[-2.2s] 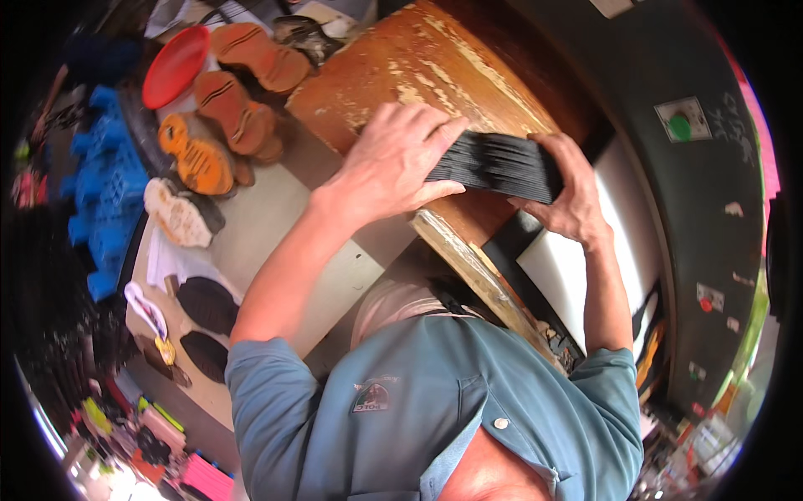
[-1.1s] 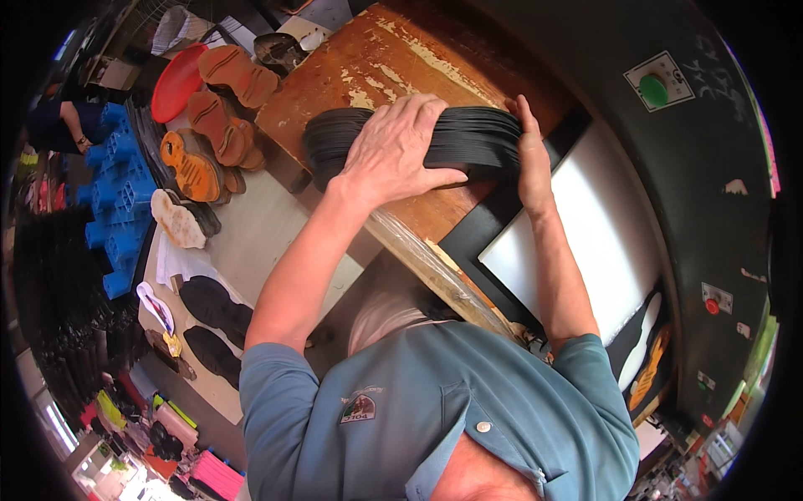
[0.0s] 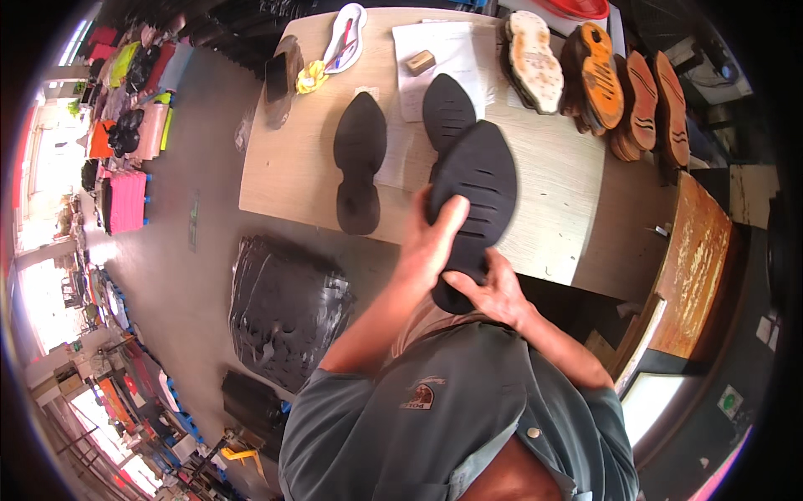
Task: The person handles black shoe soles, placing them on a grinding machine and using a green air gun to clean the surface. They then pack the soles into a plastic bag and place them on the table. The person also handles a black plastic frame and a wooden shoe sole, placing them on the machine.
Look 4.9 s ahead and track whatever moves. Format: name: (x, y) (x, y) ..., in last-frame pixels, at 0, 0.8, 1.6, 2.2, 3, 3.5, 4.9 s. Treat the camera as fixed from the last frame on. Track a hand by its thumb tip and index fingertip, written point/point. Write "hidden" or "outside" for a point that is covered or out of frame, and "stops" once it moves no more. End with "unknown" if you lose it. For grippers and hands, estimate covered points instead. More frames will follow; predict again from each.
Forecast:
stack of black shoe soles: (472, 213) (364, 142) stops
stack of black shoe soles: (448, 115) (448, 115) (453, 148) (451, 145) (458, 157) (654, 234) (663, 363)
left hand: (461, 197)/(440, 186) (323, 139)/(312, 135) (446, 126)/(443, 135) (438, 135)/(431, 137) (443, 160)/(439, 142) (634, 269)/(642, 214) (677, 359)/(670, 338)
right hand: (444, 279)/(462, 253) (449, 168)/(462, 152) (461, 140)/(473, 147) (451, 148)/(475, 144) (473, 170)/(476, 163) (628, 272)/(663, 267) (662, 373)/(672, 381)

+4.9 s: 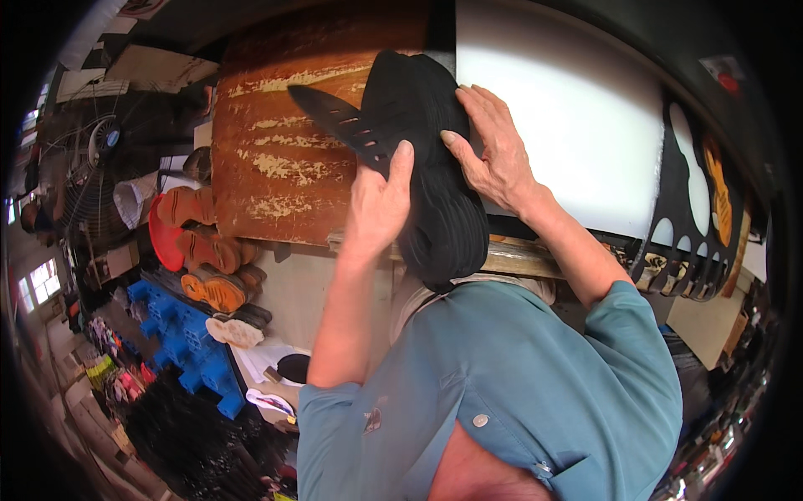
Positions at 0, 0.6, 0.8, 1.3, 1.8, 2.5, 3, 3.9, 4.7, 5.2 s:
stack of black shoe soles: (424, 163) (425, 165) (426, 150) (417, 150) (419, 160) (417, 169) (416, 165) (401, 163) (388, 157) (391, 159)
green air gun: hidden hidden hidden hidden hidden hidden (603, 201) (602, 183) (562, 216) (582, 176)
left hand: (402, 143)/(391, 141) (381, 166)/(345, 147) (429, 170)/(382, 141) (432, 178)/(386, 126) (425, 169)/(369, 123) (384, 156)/(361, 125) (387, 149)/(366, 117) (404, 153)/(349, 112) (338, 139)/(315, 118) (346, 144)/(324, 120)
right hand: (449, 137)/(463, 95) (477, 215)/(481, 193) (472, 209)/(468, 186) (458, 217)/(463, 190) unknown

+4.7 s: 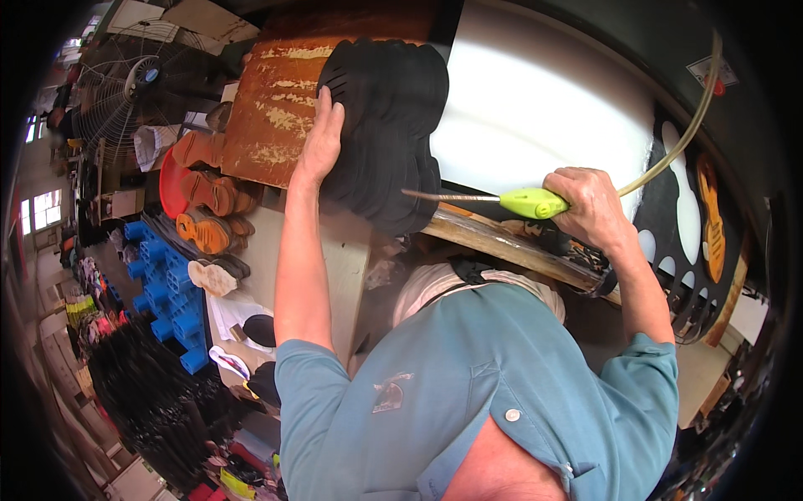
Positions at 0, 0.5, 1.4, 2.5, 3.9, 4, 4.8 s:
green air gun: (533, 203) (560, 165) (580, 155) (510, 97) (571, 89) (589, 60) outside
left hand: (341, 104)/(328, 88) (347, 110)/(335, 90) (361, 116)/(338, 87) unknown
right hand: (556, 202)/(558, 194) (565, 168)/(572, 164) (586, 162)/(594, 160) (505, 106)/(515, 102) (554, 101)/(559, 90) (569, 59)/(574, 43) (421, 198)/(444, 179)

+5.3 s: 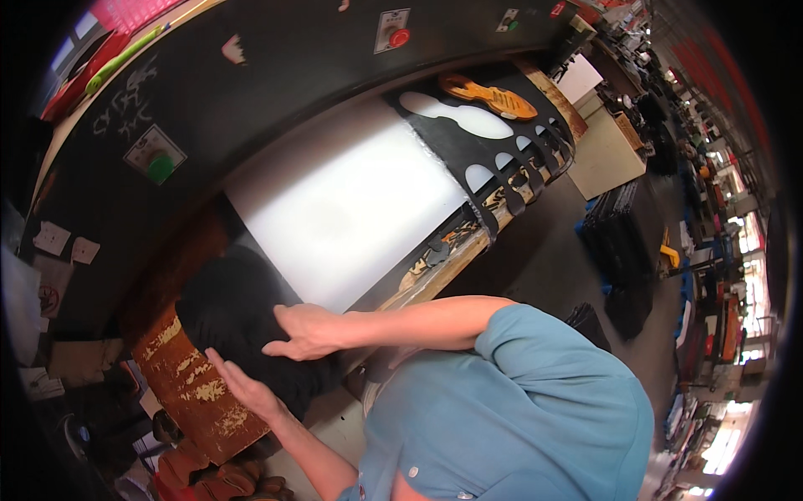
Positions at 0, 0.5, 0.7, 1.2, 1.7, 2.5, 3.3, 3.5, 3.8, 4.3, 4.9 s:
stack of black shoe soles: (248, 328) (240, 336) (245, 356) (225, 341) (250, 358) (248, 362) (240, 357) (243, 362) (244, 363) (249, 359) (269, 366)
left hand: (226, 364)/(210, 349) (216, 387)/(200, 374) (200, 385)/(200, 363) (235, 367)/(188, 349) (271, 352)/(205, 343) (271, 392)/(214, 378) (254, 397)/(222, 398) (253, 391)/(218, 397) (260, 393)/(220, 398) (267, 352)/(204, 350) (281, 350)/(237, 357)
right hand: (272, 354)/(285, 319) (248, 356)/(242, 310) (261, 380)/(244, 332) (237, 286)/(232, 243) (217, 287)/(208, 281) (266, 342)/(227, 314) (265, 336)/(206, 319) (254, 357)/(217, 332) (258, 357)/(226, 334) (266, 331)/(203, 307) (283, 337)/(210, 290)

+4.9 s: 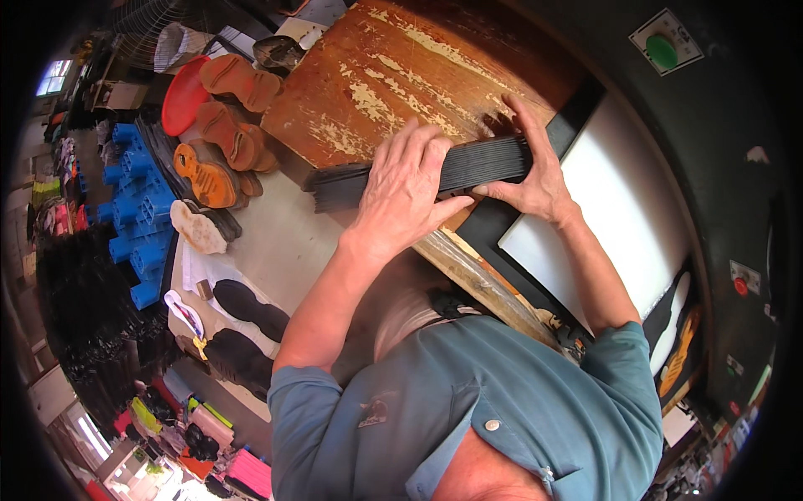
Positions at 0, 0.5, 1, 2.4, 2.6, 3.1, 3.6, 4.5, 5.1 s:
stack of black shoe soles: (424, 173) (408, 144) (264, 264) (218, 388) (234, 378) (229, 371) stops
stack of black shoe soles: (251, 309) (251, 309) (251, 309) (251, 309) (251, 309) (251, 309) (269, 283) (265, 300) (263, 301)
left hand: (460, 193)/(446, 142) (444, 157)/(407, 118) (238, 254)/(262, 225) (206, 385)/(215, 372) (223, 367)/(232, 363) (227, 340)/(217, 342) (270, 290)/(274, 298) (246, 313)/(269, 305) (247, 310)/(267, 304)
right hand: (475, 193)/(510, 95) (496, 157)/(525, 87) (329, 298)/(326, 252) (260, 400)/(255, 375) (271, 394)/(266, 370) (264, 291)/(271, 275) (274, 279)/(282, 276) (262, 317)/(274, 286) (266, 325)/(278, 298)

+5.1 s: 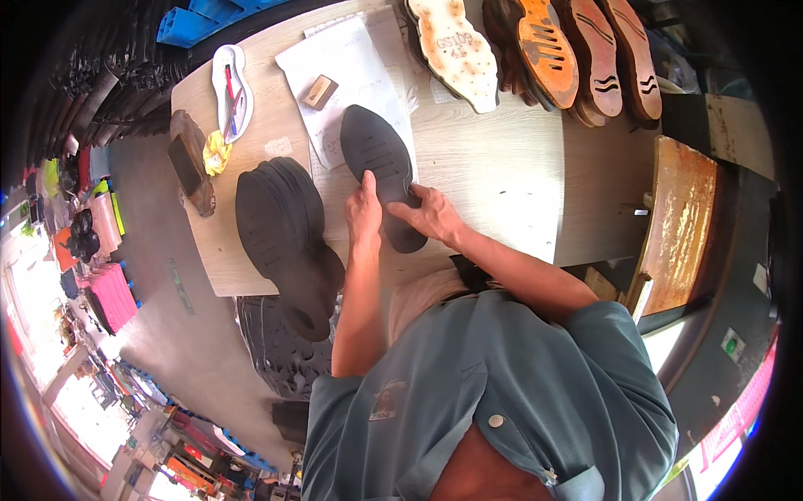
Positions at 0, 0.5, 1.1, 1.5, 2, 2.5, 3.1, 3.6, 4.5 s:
stack of black shoe soles: (383, 175) (363, 179) (515, 231) (655, 316) (706, 332) (660, 335) (653, 324) (671, 313) (652, 303)
left hand: (363, 170)/(379, 180) (333, 187)/(359, 179) (456, 182)/(498, 177) (624, 336)/(635, 288) (676, 335)/(688, 305) (644, 322)/(668, 293) (666, 297)/(687, 286) (666, 292)/(686, 284) (658, 291)/(675, 284)
right hand: (384, 214)/(406, 189) (372, 233)/(388, 199) (497, 307)/(551, 242) (644, 322)/(649, 289) (669, 347)/(684, 339) (648, 335)/(660, 335) (647, 325)/(657, 329) (642, 310)/(647, 318) (640, 354)/(644, 353)

